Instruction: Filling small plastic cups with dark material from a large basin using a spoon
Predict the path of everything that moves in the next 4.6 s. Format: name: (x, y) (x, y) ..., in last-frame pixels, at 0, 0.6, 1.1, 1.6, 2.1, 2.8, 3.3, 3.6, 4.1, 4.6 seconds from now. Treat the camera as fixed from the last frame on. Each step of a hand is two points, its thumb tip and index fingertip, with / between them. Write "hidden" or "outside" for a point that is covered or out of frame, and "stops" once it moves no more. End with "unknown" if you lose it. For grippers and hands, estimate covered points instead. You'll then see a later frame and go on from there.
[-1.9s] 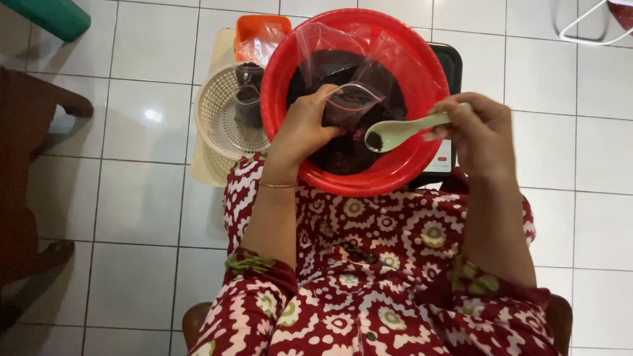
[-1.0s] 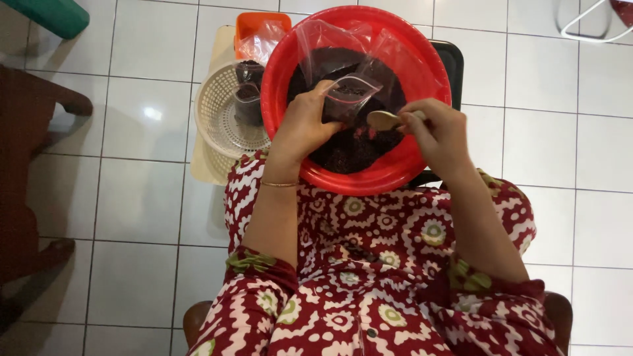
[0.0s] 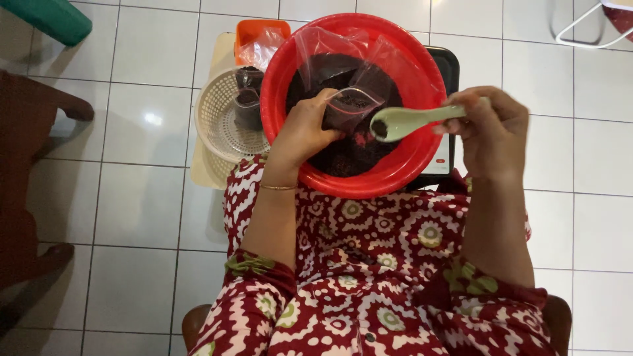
pale green plastic spoon: (413, 119) (427, 93) (372, 137) (389, 131) (394, 134) (421, 90) (376, 135) (381, 137) (420, 101) (417, 105)
left hand: (341, 134)/(348, 96) (346, 133)/(347, 93) (343, 144)/(353, 100) (339, 134)/(342, 95) (340, 133)/(343, 94) (343, 131)/(345, 94) (339, 126)/(336, 90) (341, 128)/(339, 90) (342, 135)/(347, 96) (341, 127)/(338, 89)
right hand: (467, 96)/(454, 101) (441, 100)/(435, 97) (373, 119)/(368, 111) (393, 115)/(389, 110) (423, 104)/(418, 98) (448, 94)/(447, 98) (385, 123)/(380, 122) (398, 117)/(390, 119) (479, 84)/(469, 88) (438, 97)/(434, 102)

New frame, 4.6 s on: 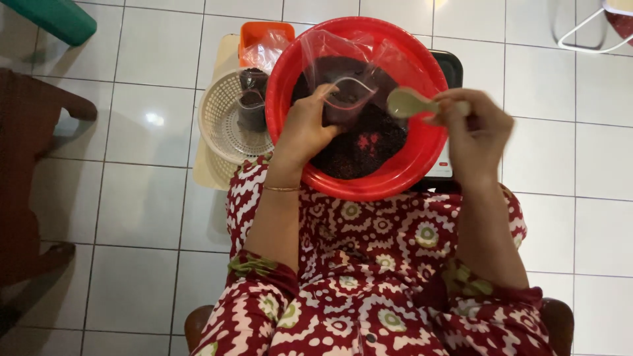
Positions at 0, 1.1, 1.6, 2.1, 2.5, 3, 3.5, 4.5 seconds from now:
pale green plastic spoon: (421, 105) (407, 123) (423, 90) (390, 147) (395, 145) (409, 89) (399, 132) (407, 132)
right hand: (443, 97)/(439, 101) (453, 101)/(444, 102) (458, 95)/(448, 93) (398, 130)/(387, 132) (420, 117)/(416, 119) (452, 94)/(443, 88) (407, 118)/(404, 120) (446, 106)/(438, 109)

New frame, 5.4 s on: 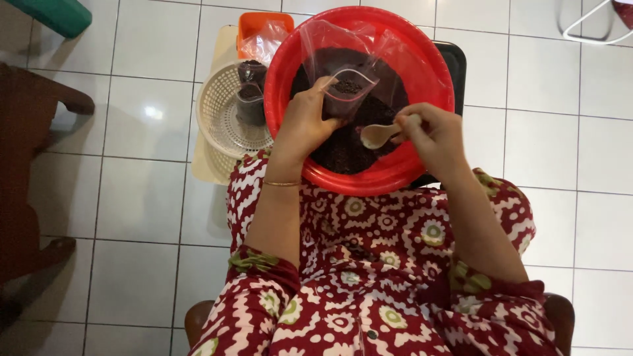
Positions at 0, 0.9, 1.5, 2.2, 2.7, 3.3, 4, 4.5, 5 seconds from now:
pale green plastic spoon: (387, 132) (422, 88) (410, 112) (376, 133) (414, 118) (425, 93) (367, 127) (383, 129) (412, 90)
right hand: (397, 116)/(393, 118) (471, 84)/(459, 81) (431, 102)/(426, 103) (387, 121)/(379, 120) (469, 94)/(455, 98) (461, 90)/(448, 90) (375, 119)/(373, 118) (411, 110)/(404, 112) (465, 90)/(454, 90)

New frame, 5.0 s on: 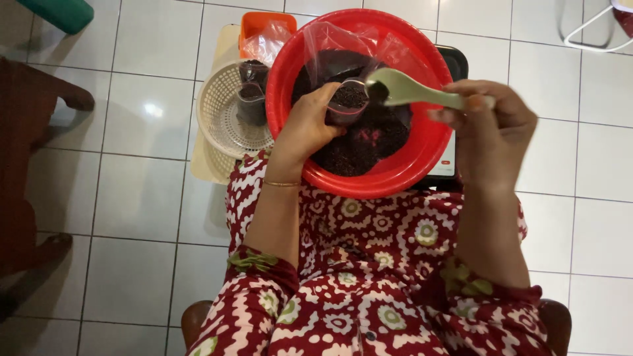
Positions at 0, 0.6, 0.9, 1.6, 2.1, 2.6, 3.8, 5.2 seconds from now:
pale green plastic spoon: (417, 92) (394, 123) (382, 123) (405, 131) (408, 88) (396, 126) (406, 90) (375, 152)
left hand: (346, 129)/(352, 88) (350, 126)/(345, 86) (348, 124)/(344, 85) (352, 129)/(350, 87) (352, 129)/(355, 91) (354, 126)/(345, 74) (346, 132)/(352, 92) (353, 129)/(351, 94)
right hand: (471, 93)/(460, 92) (403, 114)/(400, 116) (390, 121)/(386, 120) (444, 107)/(435, 111) (451, 101)/(441, 89) (405, 117)/(401, 116) (449, 92)/(437, 89) (379, 163)/(379, 151)

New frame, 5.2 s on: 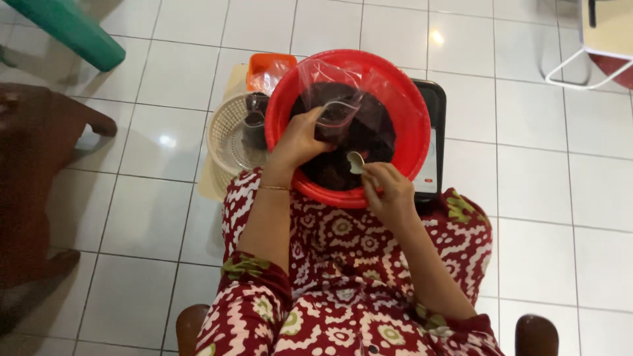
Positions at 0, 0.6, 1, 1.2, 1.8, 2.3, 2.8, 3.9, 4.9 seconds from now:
pale green plastic spoon: (360, 168) (363, 170) (365, 164) (364, 160) (367, 165) (340, 176) (356, 170) (383, 146) (369, 160)
small clear plastic pouch of dark material: (334, 122) (338, 121) (338, 119) (337, 117) (306, 116) (310, 125) (313, 126) (324, 136) (323, 137)
left hand: (341, 147)/(339, 117) (341, 149)/(342, 115) (341, 144)/(342, 113) (343, 143)/(342, 106) (319, 139)/(307, 98) (321, 149)/(304, 109) (323, 149)/(306, 112) (326, 161)/(314, 123) (328, 161)/(315, 125)
right hand: (364, 178)/(363, 167) (372, 179)/(360, 172) (370, 175)/(362, 166) (372, 172)/(365, 164) (391, 185)/(377, 180) (359, 184)/(349, 185) (371, 177)/(364, 177) (407, 154)/(405, 145) (378, 165)/(374, 161)

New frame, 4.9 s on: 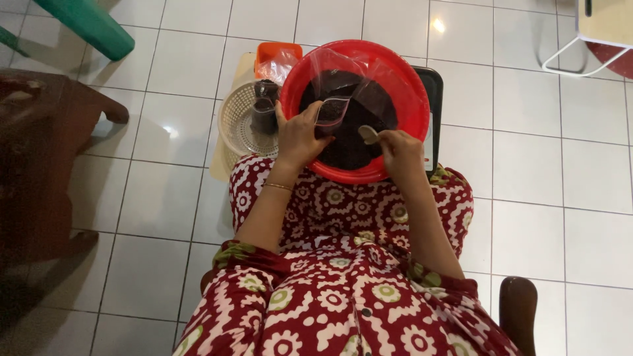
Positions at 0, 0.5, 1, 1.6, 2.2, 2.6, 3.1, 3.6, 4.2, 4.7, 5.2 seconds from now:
pale green plastic spoon: (373, 136) (379, 139) (372, 106) (378, 150) (382, 140) (370, 107) (373, 153) (376, 146) (390, 122) (383, 121) (364, 150)
right hand: (381, 141)/(377, 137) (398, 137)/(394, 133) (388, 119)/(384, 112) (386, 149)/(382, 148) (410, 138)/(406, 135) (388, 121)/(384, 114) (382, 149)/(378, 147) (401, 143)/(396, 136) (422, 121)/(421, 114) (396, 127)/(392, 122) (377, 146)/(373, 141)

